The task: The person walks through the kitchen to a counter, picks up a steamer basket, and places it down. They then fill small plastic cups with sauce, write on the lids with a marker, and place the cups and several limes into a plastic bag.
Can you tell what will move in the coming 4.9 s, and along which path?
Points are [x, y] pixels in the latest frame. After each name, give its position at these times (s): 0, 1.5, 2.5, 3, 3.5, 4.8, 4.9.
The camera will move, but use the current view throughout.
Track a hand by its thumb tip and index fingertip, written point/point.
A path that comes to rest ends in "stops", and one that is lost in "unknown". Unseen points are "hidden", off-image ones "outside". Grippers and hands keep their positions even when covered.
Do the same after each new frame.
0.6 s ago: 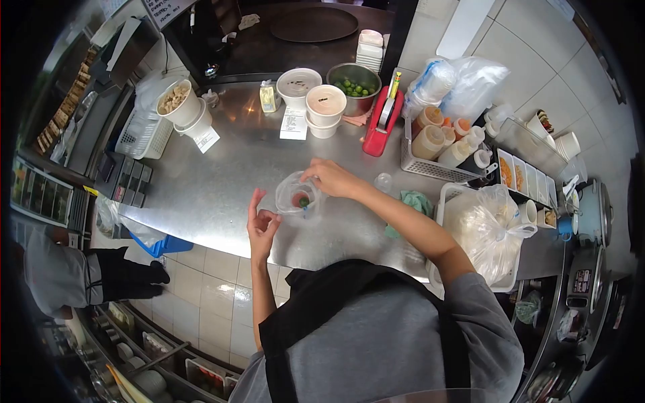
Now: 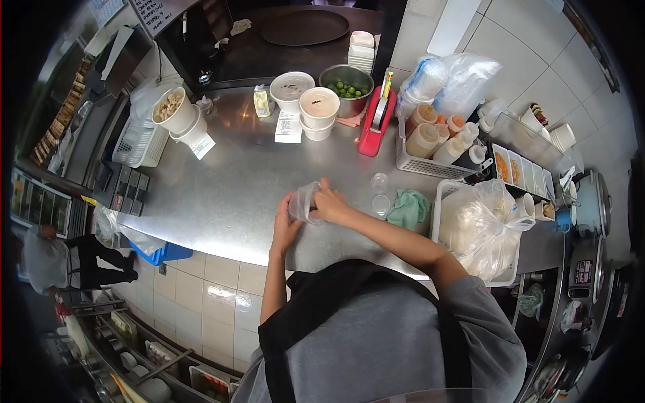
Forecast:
clear plastic bag with sauce cups and limes: [304, 204] [303, 201] [314, 200] [311, 201] [302, 190] [297, 178] [297, 182]
left hand: [305, 217]/[295, 194] [310, 213]/[298, 192] [323, 213]/[305, 194] [322, 208]/[313, 193] [326, 205]/[317, 194] [326, 194]/[322, 182] [325, 191]/[323, 183]
right hand: [315, 215]/[315, 207] [301, 198]/[298, 192] [319, 200]/[317, 193] [309, 180]/[306, 176] [287, 162]/[286, 152] [288, 197]/[291, 179] [288, 196]/[291, 183]

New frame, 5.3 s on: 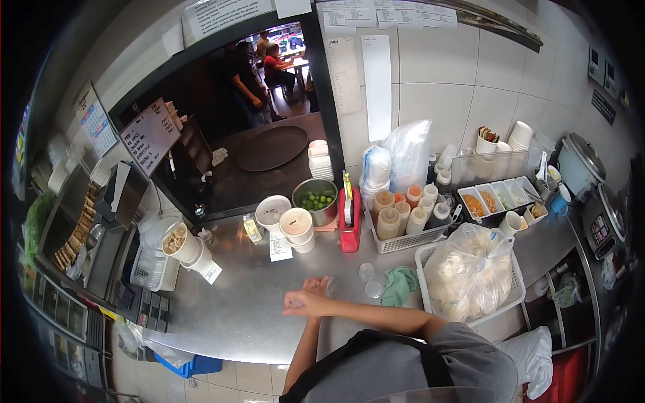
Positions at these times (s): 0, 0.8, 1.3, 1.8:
clear plastic bag with sauce cups and limes: [314, 293] [322, 289] [320, 275] [340, 308]
left hand: [319, 286]/[318, 284] [323, 291]/[319, 288] [300, 266]/[300, 263] [333, 304]/[327, 298]
right hand: [295, 316]/[291, 303] [334, 273]/[336, 266] [325, 289]/[327, 302] [320, 288]/[331, 283]

